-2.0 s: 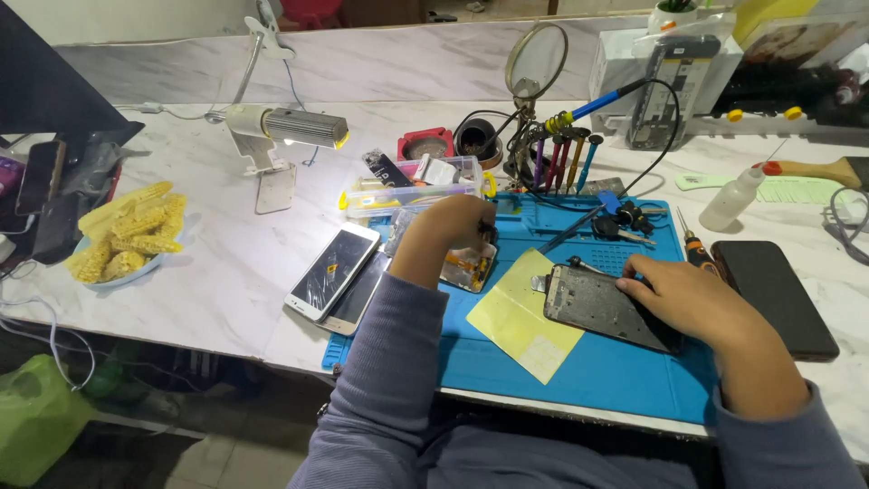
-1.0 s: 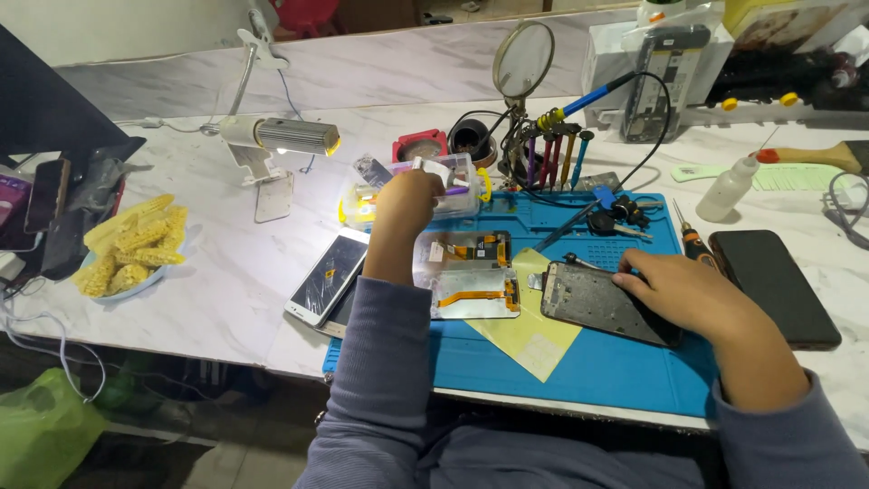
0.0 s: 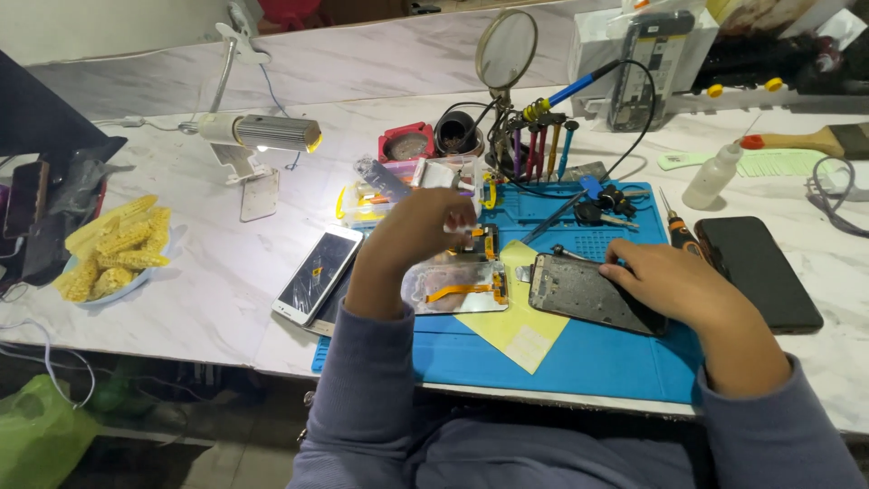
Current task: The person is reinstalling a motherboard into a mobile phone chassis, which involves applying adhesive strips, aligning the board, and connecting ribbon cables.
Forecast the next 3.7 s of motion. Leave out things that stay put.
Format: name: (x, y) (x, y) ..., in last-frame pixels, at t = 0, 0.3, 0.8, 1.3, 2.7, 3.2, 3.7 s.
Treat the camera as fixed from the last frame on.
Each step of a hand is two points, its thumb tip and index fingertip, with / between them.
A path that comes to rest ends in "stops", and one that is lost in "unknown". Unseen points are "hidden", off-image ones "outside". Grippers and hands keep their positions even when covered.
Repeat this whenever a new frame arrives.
gray phone chassis with red rim: (596, 295) (598, 296) (603, 297) (594, 303) (363, 258) (335, 266) (348, 254)
silver display panel with long orange ribbon cable: (456, 288) (473, 289) (467, 302) (467, 279) (444, 272) stops
left hand: (465, 241)/(473, 230) (453, 318)/(461, 277) (452, 331)/(459, 279) (463, 319)/(460, 253) (374, 306)/(330, 241) (383, 300)/(340, 255) (360, 288)/(337, 235)
right hand: (606, 269)/(610, 274) (606, 271)/(607, 262) (609, 264)/(602, 259) (603, 270)/(610, 291) (580, 299)/(572, 283) unknown

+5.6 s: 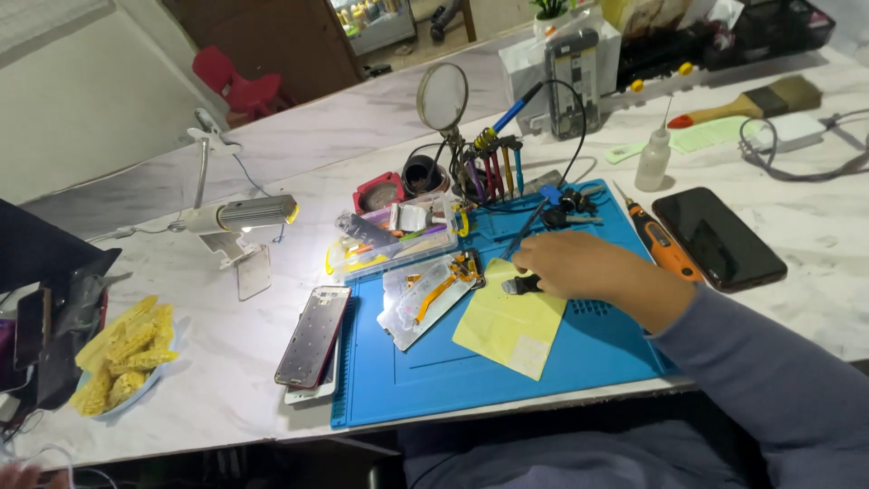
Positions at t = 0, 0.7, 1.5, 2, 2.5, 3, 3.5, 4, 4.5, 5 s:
silver display panel with long orange ribbon cable: (429, 299) (434, 302) (430, 275) (422, 283) stops
black adhesive tube: (524, 284) (544, 193) hidden hidden (538, 213) (532, 227) (534, 229) stops
orange and black package: (170, 381) (170, 381) (170, 381) (170, 381) (170, 381) (170, 381) (219, 354) (185, 340) (180, 347) (189, 374)
left hand: (54, 473)/(40, 418) (464, 282)/(456, 250) (443, 290)/(462, 256) (485, 272)/(497, 250) (497, 268)/(509, 263) (504, 307)/(518, 313) (243, 356)/(209, 344) (218, 341)/(155, 342) (204, 351)/(150, 335) (191, 372)/(179, 355)
right hand: (538, 280)/(526, 270) (553, 213)/(532, 200) (545, 252)/(541, 244) (535, 254)/(543, 258) (539, 223)/(539, 214) (537, 231)/(534, 224) (538, 231)/(537, 226) (536, 240)/(535, 234) stops

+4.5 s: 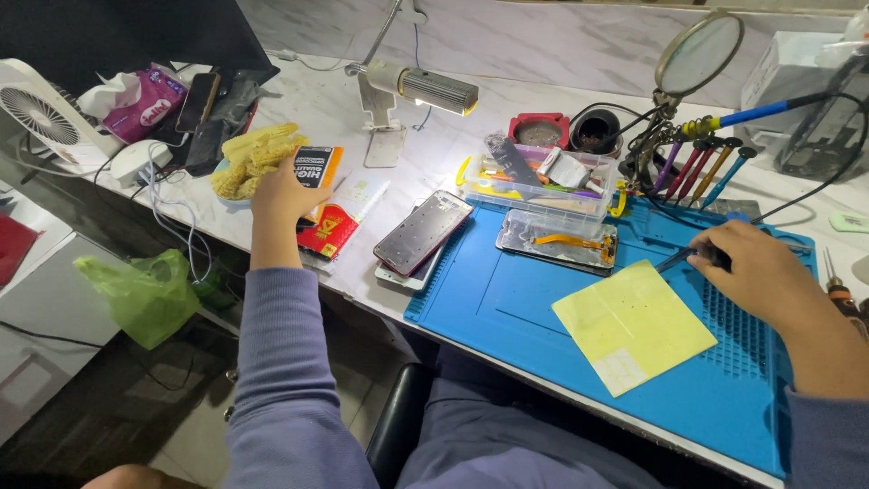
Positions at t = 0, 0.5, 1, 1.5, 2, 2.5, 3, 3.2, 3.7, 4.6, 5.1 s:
black adhesive tube: (713, 254) (711, 254) (714, 256) (688, 273) (737, 291) stops
orange and black package: (312, 177) (306, 203) (296, 211) stops
red and white padded pouch: (342, 217) (342, 217) (344, 198) (468, 155) (675, 164) (647, 87) (578, 101) (573, 105) (582, 121) (568, 225) (597, 254)
black phone with exposed battery: hidden hidden hidden hidden (636, 253) (678, 185) (698, 206) (695, 210) (693, 223) (692, 225) (738, 194)
left hand: (329, 191)/(293, 153) (310, 203)/(305, 182) (356, 200)/(337, 169) (464, 147)/(474, 141) (646, 175)/(560, 107) (601, 89)/(505, 65) (537, 96)/(485, 78) (525, 95)/(475, 80) (521, 95)/(501, 58) (603, 168)/(609, 157) (681, 202)/(683, 201)
right hand: (694, 262)/(694, 253) (693, 262)/(695, 255) (694, 263)/(695, 254) (661, 285)/(661, 265) (613, 279)/(614, 222) (712, 215)/(693, 215) (790, 196)/(769, 204) (787, 194)/(766, 199) (785, 195)/(763, 196) (786, 195)/(762, 197) (803, 192)/(785, 188)

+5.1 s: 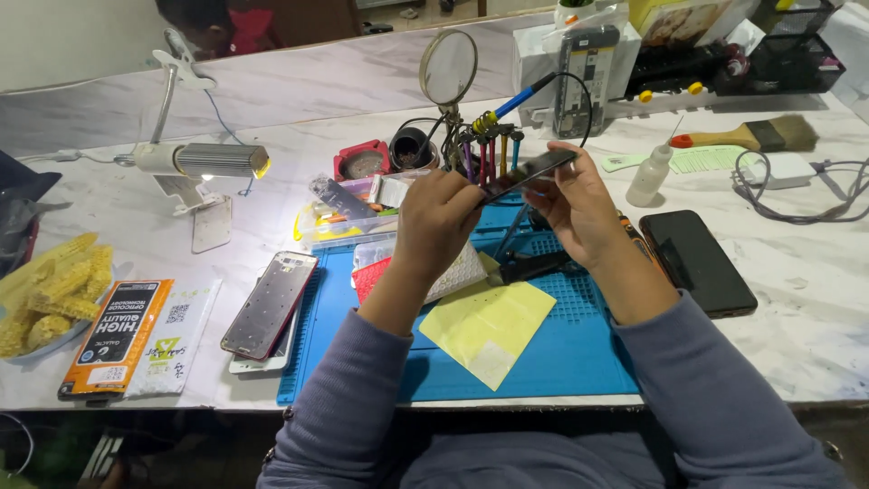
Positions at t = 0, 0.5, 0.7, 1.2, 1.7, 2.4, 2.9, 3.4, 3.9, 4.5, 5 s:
red and white padded pouch: (421, 276) (421, 276) (421, 276) (421, 276) (435, 278) (422, 265) (404, 183) (388, 174) (394, 175) (390, 175) (409, 176)
black phone with exposed battery: (516, 178) (492, 165) (491, 168) (496, 182) (541, 151) (541, 154) (537, 148) (525, 167) (524, 170) (504, 193) (503, 200)
left hand: (480, 198)/(480, 198) (471, 183)/(477, 195) (472, 186)/(479, 197) (458, 180)/(471, 173) (482, 250)/(460, 194) (454, 284)/(465, 212) (391, 151)/(357, 134) (349, 152)/(365, 162) (355, 155)/(370, 167) (350, 152)/(369, 162) (380, 152)/(397, 158)
right hand: (557, 162)/(547, 161) (573, 167)/(528, 180) (590, 159)/(529, 177) (535, 198)/(520, 186) (579, 159)/(568, 162) (580, 158)/(568, 162) (568, 162)/(565, 156) (550, 176)/(549, 162) (545, 181)/(546, 178) (521, 206)/(523, 210) (506, 212)/(510, 203)

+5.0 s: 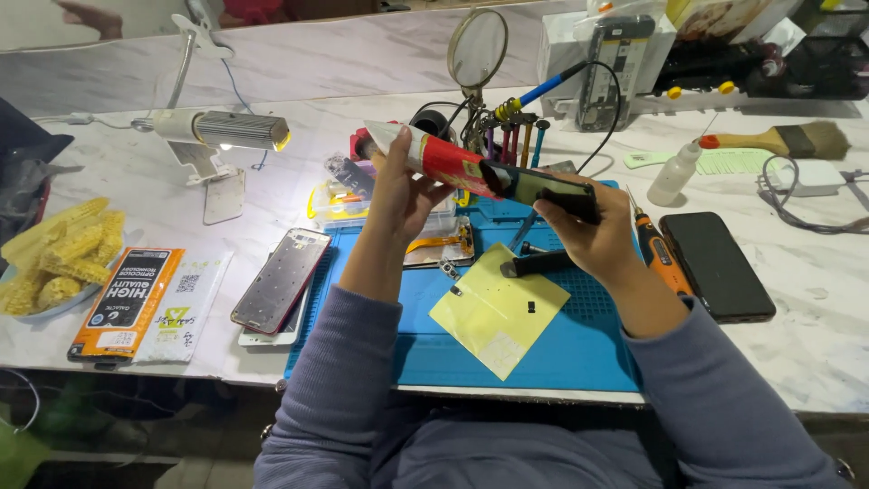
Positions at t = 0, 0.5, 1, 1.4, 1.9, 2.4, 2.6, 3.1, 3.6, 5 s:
red and white padded pouch: (434, 158) (482, 174) (477, 181) (419, 152) (428, 154) (424, 153) (421, 154) (423, 156) (430, 157) (414, 145)
black phone with exposed battery: (532, 187) (547, 197) (523, 201) hidden hidden hidden hidden hidden hidden hidden
left hand: (408, 131)/(422, 140) (458, 143)/(490, 161) (457, 152)/(482, 169) (369, 129)/(408, 144) (381, 130)/(415, 146) (378, 132)/(418, 147) (377, 130)/(418, 147) (384, 130)/(422, 150) (392, 134)/(435, 159) (363, 135)/(398, 146)
right hand: (534, 200)/(539, 191) (537, 214)/(534, 175) (524, 205)/(531, 159) (525, 322)/(525, 312) (447, 300)/(446, 293) (465, 292)/(465, 289) (472, 290)/(470, 286) (472, 247)/(470, 253) (455, 151)/(442, 154) (451, 249)/(452, 243)

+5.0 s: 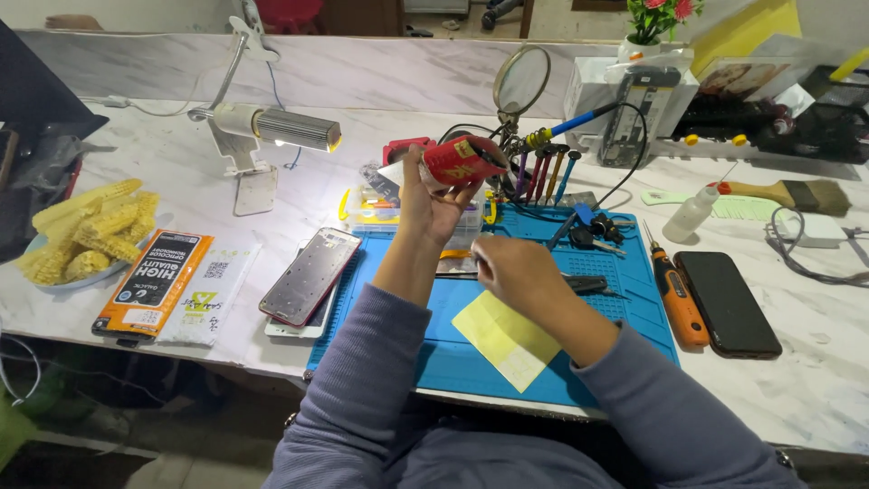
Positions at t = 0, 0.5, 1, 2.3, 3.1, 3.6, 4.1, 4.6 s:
red and white padded pouch: (455, 162) (499, 184) (508, 182) (480, 216) (118, 259) (122, 279) (126, 289) (126, 289)
white padded pouch with QR code: (208, 292) (208, 292) (208, 292) (208, 292) (208, 292) (208, 292) (208, 290) (210, 261)
left hand: (411, 147)/(437, 161) (458, 156)/(478, 177) (462, 156)/(484, 179) (444, 165)/(489, 192) (158, 287)/(163, 235) (210, 266)/(193, 253) (258, 266)/(231, 254) (196, 218)/(201, 241)
right hand: (481, 263)/(482, 258) (554, 181)/(547, 180) (542, 186)/(542, 183) (569, 185)/(585, 160) (544, 195)/(548, 168) (536, 201)/(537, 181) (538, 203)/(538, 183) (532, 207)/(530, 190)

